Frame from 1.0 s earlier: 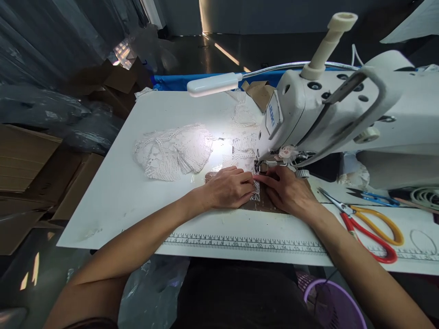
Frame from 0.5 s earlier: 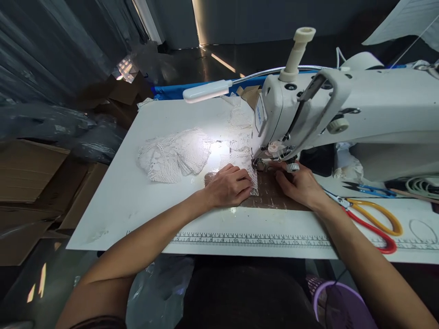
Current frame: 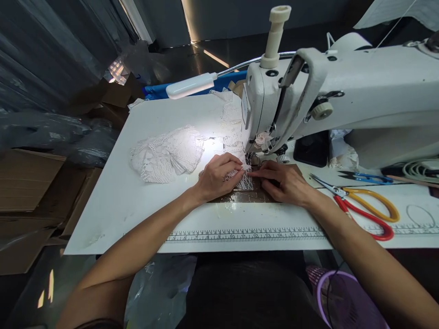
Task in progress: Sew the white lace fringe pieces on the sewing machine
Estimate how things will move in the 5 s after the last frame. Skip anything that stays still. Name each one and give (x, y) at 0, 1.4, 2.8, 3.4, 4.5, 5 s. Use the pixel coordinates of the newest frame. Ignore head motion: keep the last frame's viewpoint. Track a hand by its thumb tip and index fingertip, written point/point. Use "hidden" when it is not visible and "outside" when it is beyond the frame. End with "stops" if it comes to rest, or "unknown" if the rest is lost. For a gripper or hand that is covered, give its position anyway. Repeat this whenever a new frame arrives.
white lace fringe piece: (240, 170) (238, 166) (235, 155) (233, 150) (238, 135) (234, 140)
left hand: (245, 174)/(243, 174) (246, 192)/(245, 188) (244, 184)/(246, 171) (246, 184)/(247, 164) (238, 139)/(239, 128) (150, 149)/(147, 150)
right hand: (264, 182)/(249, 177) (263, 180)/(248, 177) (258, 179)/(247, 172) (270, 159)/(261, 169) unknown

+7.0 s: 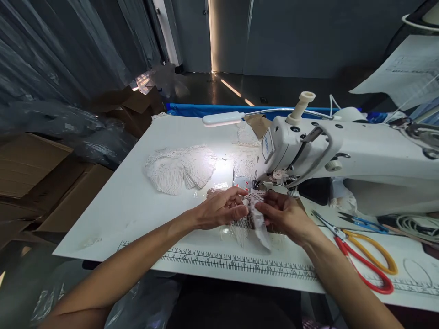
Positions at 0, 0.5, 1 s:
white lace fringe piece: (245, 165) (245, 165) (240, 156)
white lace fringe piece: (250, 216) (240, 216) (237, 215)
left hand: (252, 213)/(250, 198) (236, 212)/(238, 193) (245, 187)/(245, 180)
right hand: (257, 203)/(255, 200) (285, 195)/(285, 195) (245, 145)/(246, 146)

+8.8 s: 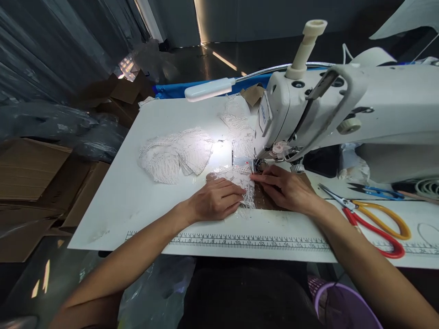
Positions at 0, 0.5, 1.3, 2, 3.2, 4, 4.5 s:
left hand: (241, 201)/(243, 202) (243, 206)/(248, 206) (247, 207)/(248, 206) (250, 213)/(248, 204) (254, 184)/(256, 174) stops
right hand: (265, 186)/(252, 178) (263, 185)/(250, 178) (267, 187)/(252, 178) (266, 195)/(250, 189) (268, 193)/(253, 185) (268, 194)/(254, 186) (268, 192)/(255, 182)

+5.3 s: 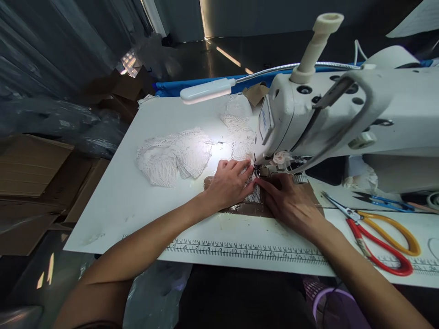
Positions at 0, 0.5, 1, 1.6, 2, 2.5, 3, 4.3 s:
left hand: (256, 183)/(253, 172) (245, 158)/(244, 150) (251, 194)/(247, 195) (249, 179)/(254, 177) (250, 191)/(250, 190) (251, 196)/(251, 197) stops
right hand: (267, 194)/(257, 181) (273, 195)/(261, 178) (279, 189)/(268, 181) (266, 193)/(256, 183) (269, 206)/(253, 200) (267, 207)/(251, 204) (267, 207)/(251, 204) (271, 189)/(255, 181)

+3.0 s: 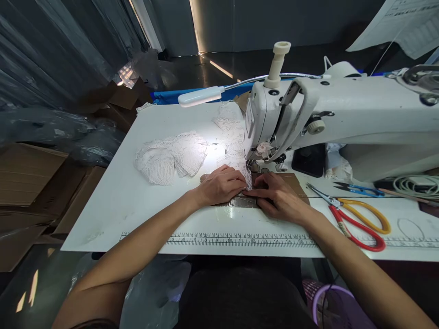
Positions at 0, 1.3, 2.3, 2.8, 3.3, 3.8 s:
white lace fringe piece: (239, 168) (239, 169) (239, 169) (236, 165) (237, 162) (235, 156)
left hand: (247, 188)/(247, 189) (245, 191)/(245, 190) (239, 200)/(243, 194) (240, 197)/(244, 188) (242, 194)/(246, 182) (243, 192)/(245, 178)
right hand: (259, 198)/(244, 197) (262, 183)/(247, 177) (260, 185)/(249, 178) (259, 185)/(247, 176) stops

